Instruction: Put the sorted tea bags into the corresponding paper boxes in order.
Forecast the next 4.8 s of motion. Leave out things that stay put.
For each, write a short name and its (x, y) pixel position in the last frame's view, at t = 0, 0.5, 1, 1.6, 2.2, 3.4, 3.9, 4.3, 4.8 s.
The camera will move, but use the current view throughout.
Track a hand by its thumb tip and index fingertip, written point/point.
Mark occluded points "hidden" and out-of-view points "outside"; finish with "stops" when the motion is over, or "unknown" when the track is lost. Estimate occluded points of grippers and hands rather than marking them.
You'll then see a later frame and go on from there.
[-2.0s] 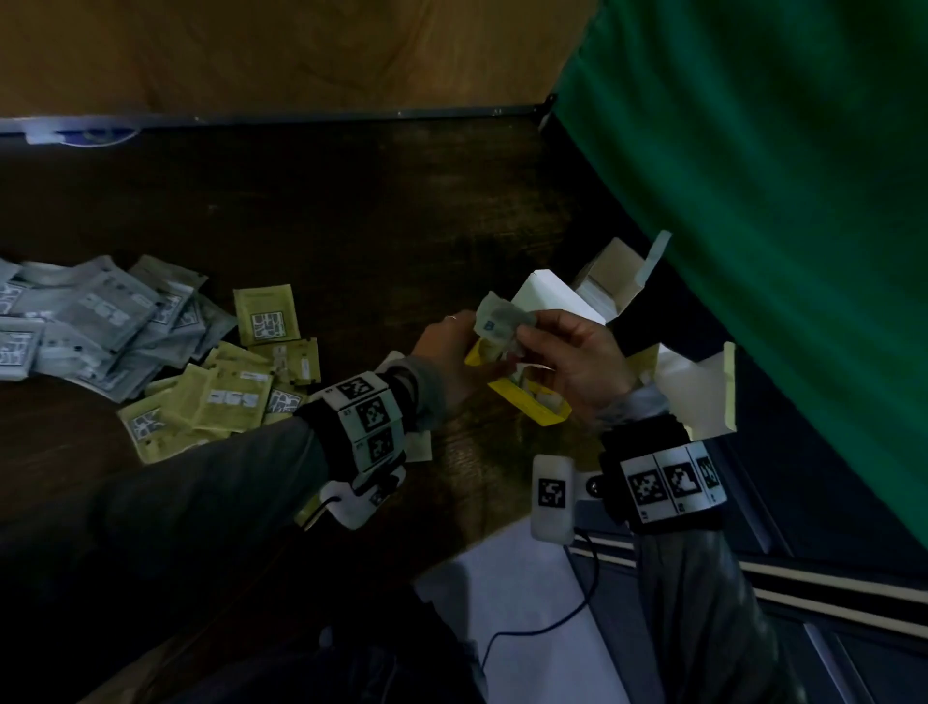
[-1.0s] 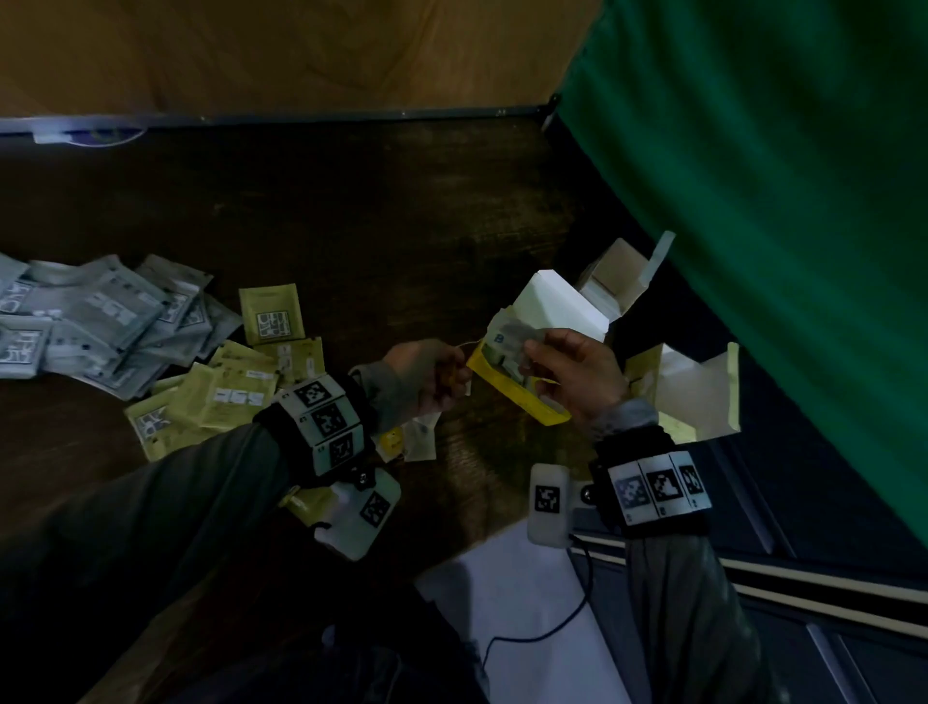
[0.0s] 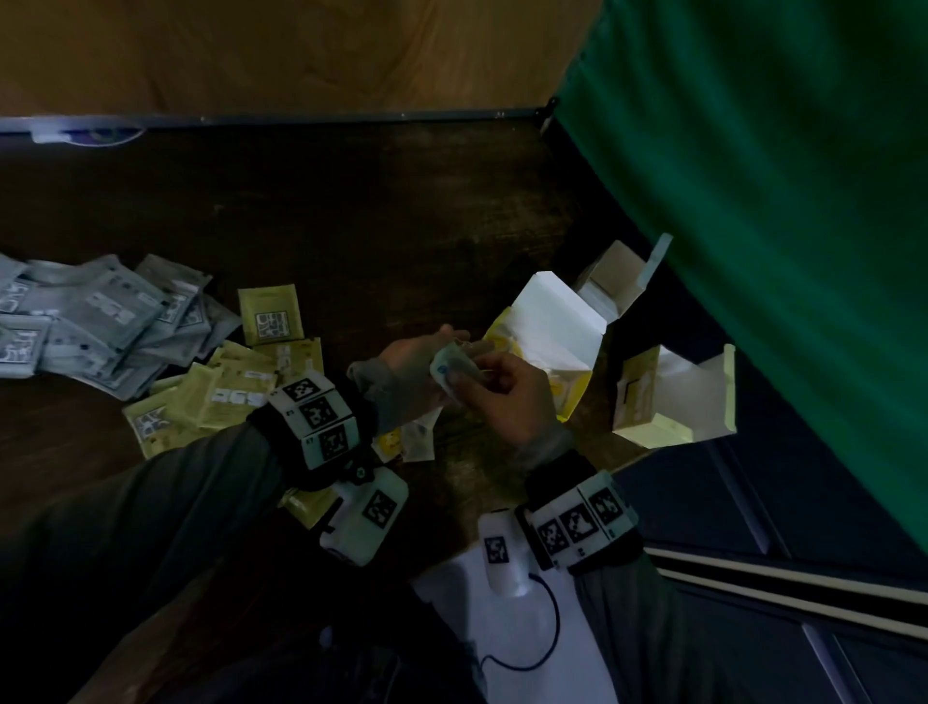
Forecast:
white tea bag with yellow tag: (455, 370) (486, 360) (516, 351) (496, 353) (535, 351) hidden hidden hidden hidden
white tea bag with yellow tag: (440, 374) (438, 377) (452, 373) (476, 356) (451, 379) stops
white tea bag with yellow tag: hidden (425, 410) (425, 410) (425, 410) (425, 410) (409, 358) (416, 384) (411, 374) (428, 380)
white tea bag with yellow tag: hidden hidden hidden hidden hidden (484, 396) (460, 382) (454, 374) (457, 367)
left hand: (452, 330)/(465, 346) (451, 374)/(467, 363) (451, 369)/(463, 375) (477, 363)/(472, 357) (403, 386)/(410, 375) (404, 333)/(411, 337) (441, 363)/(445, 374) (453, 380)/(457, 374) (451, 347)/(446, 363)
right hand: (451, 374)/(463, 366) (479, 364)/(483, 375) (517, 342)/(515, 364) (490, 355)/(480, 358) (546, 375)/(562, 349) (475, 397)/(472, 389) (466, 392)/(466, 369) (482, 374)/(486, 361) (461, 369)/(469, 360)

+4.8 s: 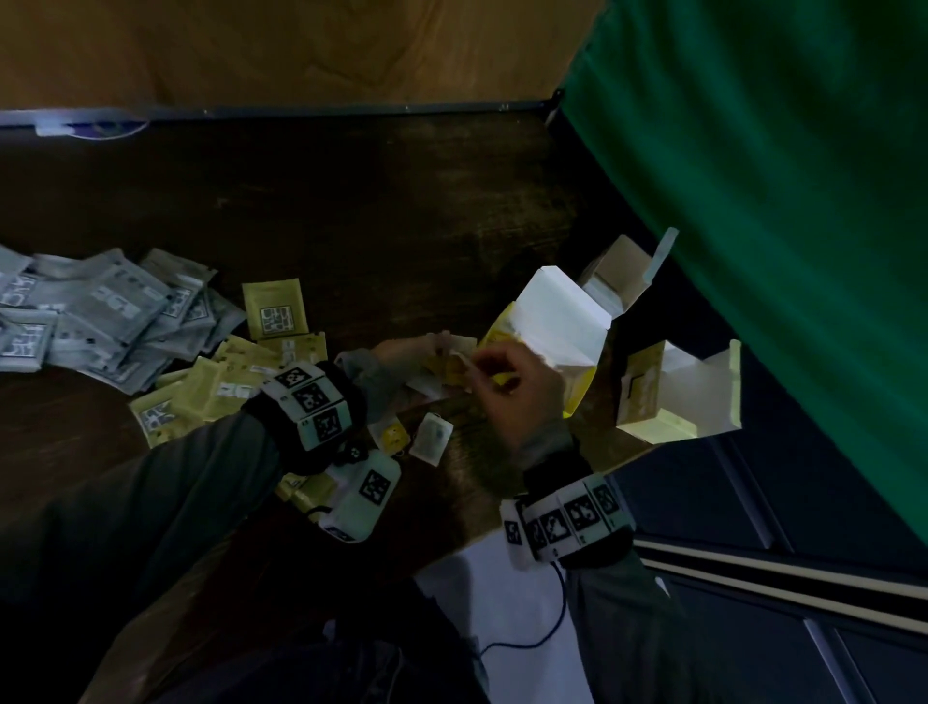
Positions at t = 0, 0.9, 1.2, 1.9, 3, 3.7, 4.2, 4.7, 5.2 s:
white tea bag with yellow tag: (432, 376) (431, 367) (456, 378) (456, 356) hidden hidden hidden hidden hidden
white tea bag with yellow tag: (461, 363) (486, 373) (496, 347) (482, 357) (543, 353) hidden hidden hidden hidden
white tea bag with yellow tag: (389, 434) (389, 434) (389, 434) (389, 434) (389, 434) (390, 434) (400, 382) (434, 369) (428, 361)
white tea bag with yellow tag: (431, 438) (431, 438) (431, 438) (431, 438) (431, 438) (426, 444) (436, 436) (469, 384) (462, 386)
left hand: (455, 343)/(450, 359) (462, 385)/(468, 372) (462, 388)/(463, 376) (451, 333)/(460, 342) (393, 385)/(400, 396) (385, 429)/(377, 404) (401, 386)/(391, 375) (441, 365)/(447, 365) (437, 364)/(443, 367)
right hand: (466, 365)/(473, 356) (491, 366)/(493, 344) (494, 340)/(495, 337) (477, 347)/(479, 346) (537, 358)/(563, 353) (429, 429)/(439, 430) (423, 431)/(435, 426) (471, 396)/(467, 381) (459, 391)/(468, 381)

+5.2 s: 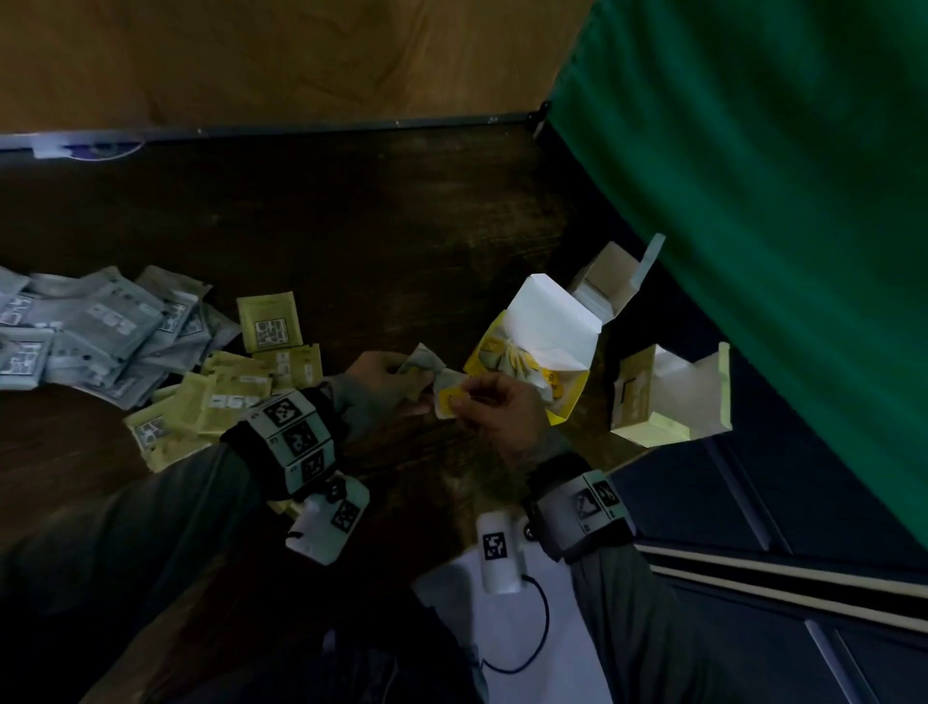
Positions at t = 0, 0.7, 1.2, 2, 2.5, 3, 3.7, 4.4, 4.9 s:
yellow Black Tea box: (534, 351) (534, 351) (534, 351) (534, 351) (536, 352) (535, 350) (522, 368) (518, 364) (503, 287)
white tea bag with yellow tag: (446, 382) (446, 382) (449, 383) (456, 384) (549, 370) hidden hidden hidden hidden
white tea bag with yellow tag: (419, 370) (404, 409) (371, 383) (437, 382) (550, 369) hidden hidden hidden hidden
white tea bag with yellow tag: (451, 393) (409, 404) (376, 381) (445, 380) (555, 368) hidden hidden hidden hidden
left hand: (429, 373)/(436, 376) (409, 415)/(413, 415) (388, 395)/(385, 377) (459, 407)/(452, 385) (486, 378)/(496, 350) (522, 331)/(510, 299) (478, 374)/(500, 345) (480, 390)/(521, 315) (486, 322)/(494, 262)
right hand: (451, 399)/(460, 389) (430, 373)/(428, 361) (434, 394)/(426, 376) (448, 381)/(448, 376) (549, 362)/(559, 357) (595, 335)/(601, 341) (550, 406)/(560, 373) (549, 398)/(555, 370) (629, 400)/(662, 379)

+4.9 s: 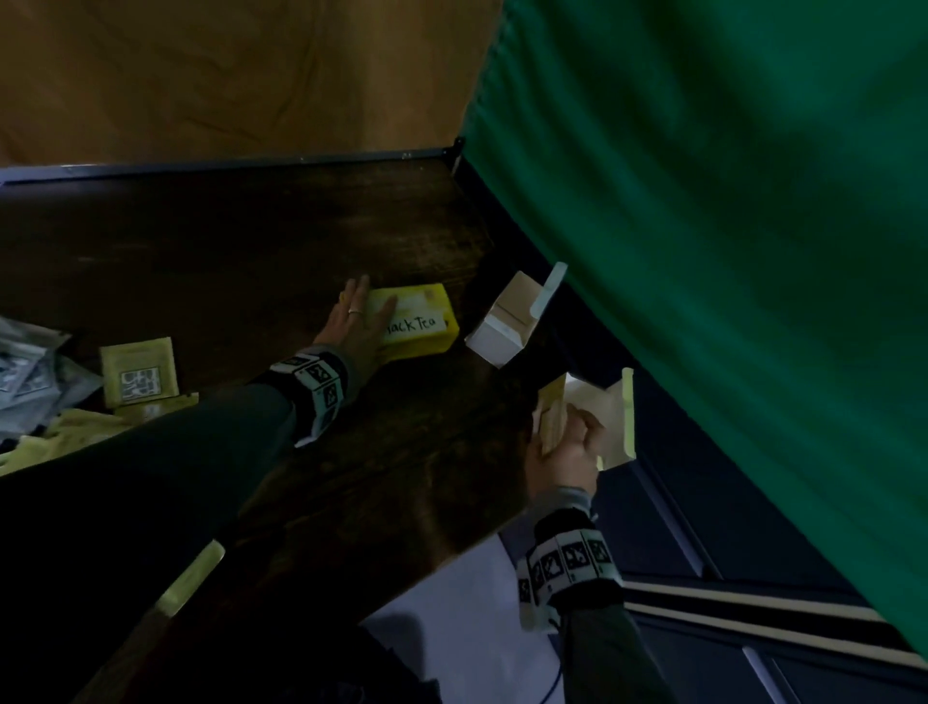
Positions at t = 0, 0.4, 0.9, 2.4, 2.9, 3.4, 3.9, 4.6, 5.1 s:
pale yellow paper box: (586, 420) (524, 410) (317, 428) (246, 476) stops
stack of yellow tea sachets: hidden (98, 527) (98, 545) (114, 568) (152, 561) (103, 519) (93, 569) (127, 530) (88, 513)
small bunch of yellow tea sachets: hidden hidden hidden (259, 506) (249, 512) (145, 564) (130, 583) (222, 522) (222, 540)
left hand: (388, 360)/(394, 297) (321, 506)/(338, 463) (110, 606)/(146, 551) (141, 594)/(159, 510) (178, 543)/(189, 494) (114, 509)/(102, 445) (85, 521)/(86, 493) (157, 574)/(111, 488) (101, 519)/(106, 463)
right hand: (536, 434)/(570, 410) (498, 458)/(496, 459) (323, 483)/(333, 450) (261, 537)/(307, 512) (257, 531)/(251, 525) (61, 614)/(163, 497) (46, 641)/(99, 546) (195, 567)/(237, 525) (238, 535)/(231, 576)

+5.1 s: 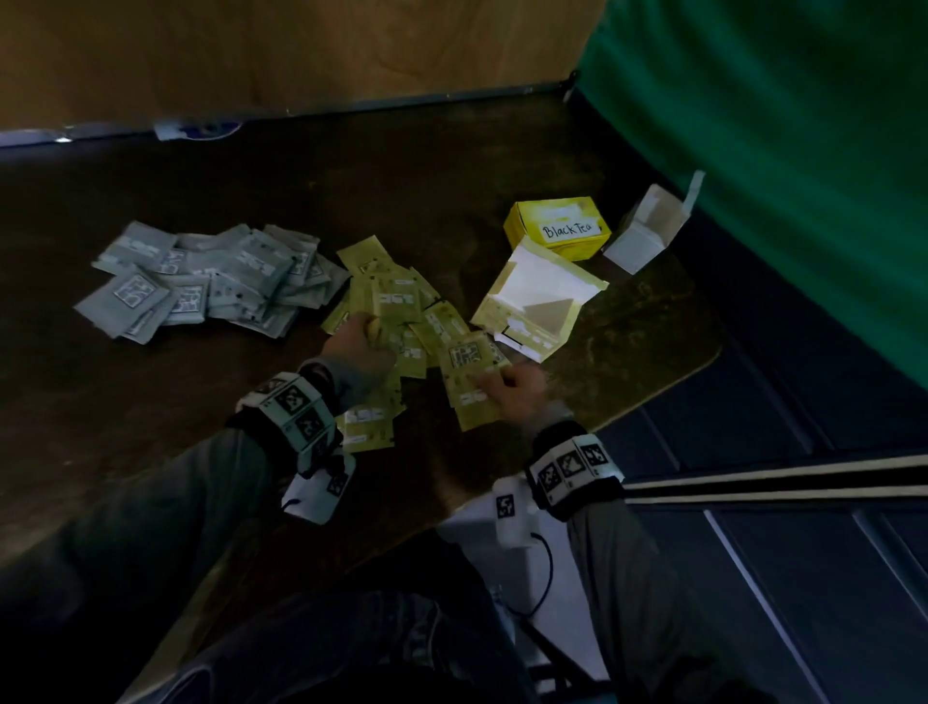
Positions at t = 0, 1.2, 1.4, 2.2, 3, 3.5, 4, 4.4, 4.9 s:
stack of yellow tea sachets: (377, 356) (406, 368) (399, 367) (398, 362) (423, 376) (401, 371) (411, 374) (413, 377) (416, 366)
small bunch of yellow tea sachets: (473, 375) (457, 351) (454, 348) (438, 351) (448, 342) hidden hidden hidden hidden
left hand: (397, 354)/(380, 323) (428, 343)/(437, 335) (426, 345)/(430, 330) (417, 322)/(418, 290) (437, 324)/(458, 339) (399, 325)/(423, 338) (429, 312)/(448, 342) (435, 322)/(452, 343) (432, 330)/(451, 334)
right hand: (481, 374)/(486, 397) (448, 357)/(455, 344) (445, 353)/(455, 340) (430, 346)/(424, 342) (432, 343)/(445, 334) (410, 345)/(412, 333) (385, 442)/(422, 300) (389, 420)/(402, 330) (399, 387)/(419, 320)

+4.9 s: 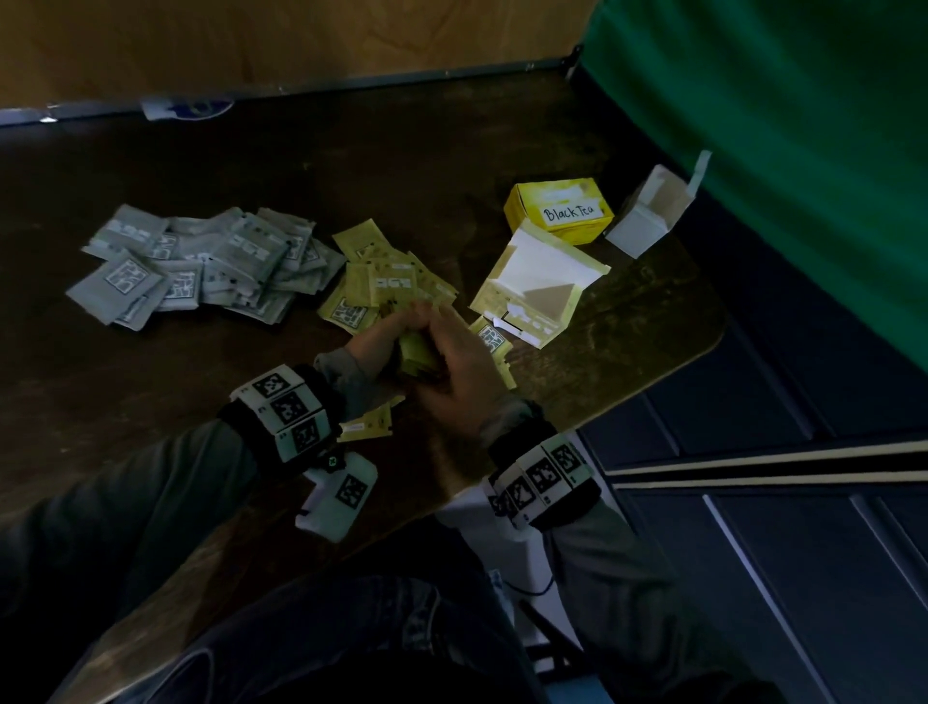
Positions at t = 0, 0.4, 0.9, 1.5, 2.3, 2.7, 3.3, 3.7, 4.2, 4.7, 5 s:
stack of yellow tea sachets: (415, 353) (370, 363) (390, 374) (380, 369) (401, 364) (416, 346) (429, 359) (434, 347) (506, 327) (571, 303) (564, 296)
yellow tea sachet: (490, 341) (469, 358) (464, 375) (462, 397) (475, 352) (449, 338) hidden hidden hidden hidden hidden
left hand: (431, 317)/(450, 320) (382, 358)/(386, 336) (411, 374)/(412, 343) (393, 344)/(391, 341) (429, 348)/(417, 334) (456, 316)/(443, 326) (443, 365)/(448, 352) (455, 373)/(467, 362) (532, 323)/(536, 323) (527, 301)/(508, 219) (512, 329)/(510, 256)
right hand: (397, 374)/(417, 306) (449, 404)/(466, 342) (462, 373)/(460, 357) (453, 382)/(450, 364) (454, 352)/(479, 348) (420, 362)/(417, 351) (439, 322)/(437, 308) (399, 390)/(429, 297) (488, 339)/(524, 300) (555, 319)/(589, 288) (552, 318)/(573, 278)

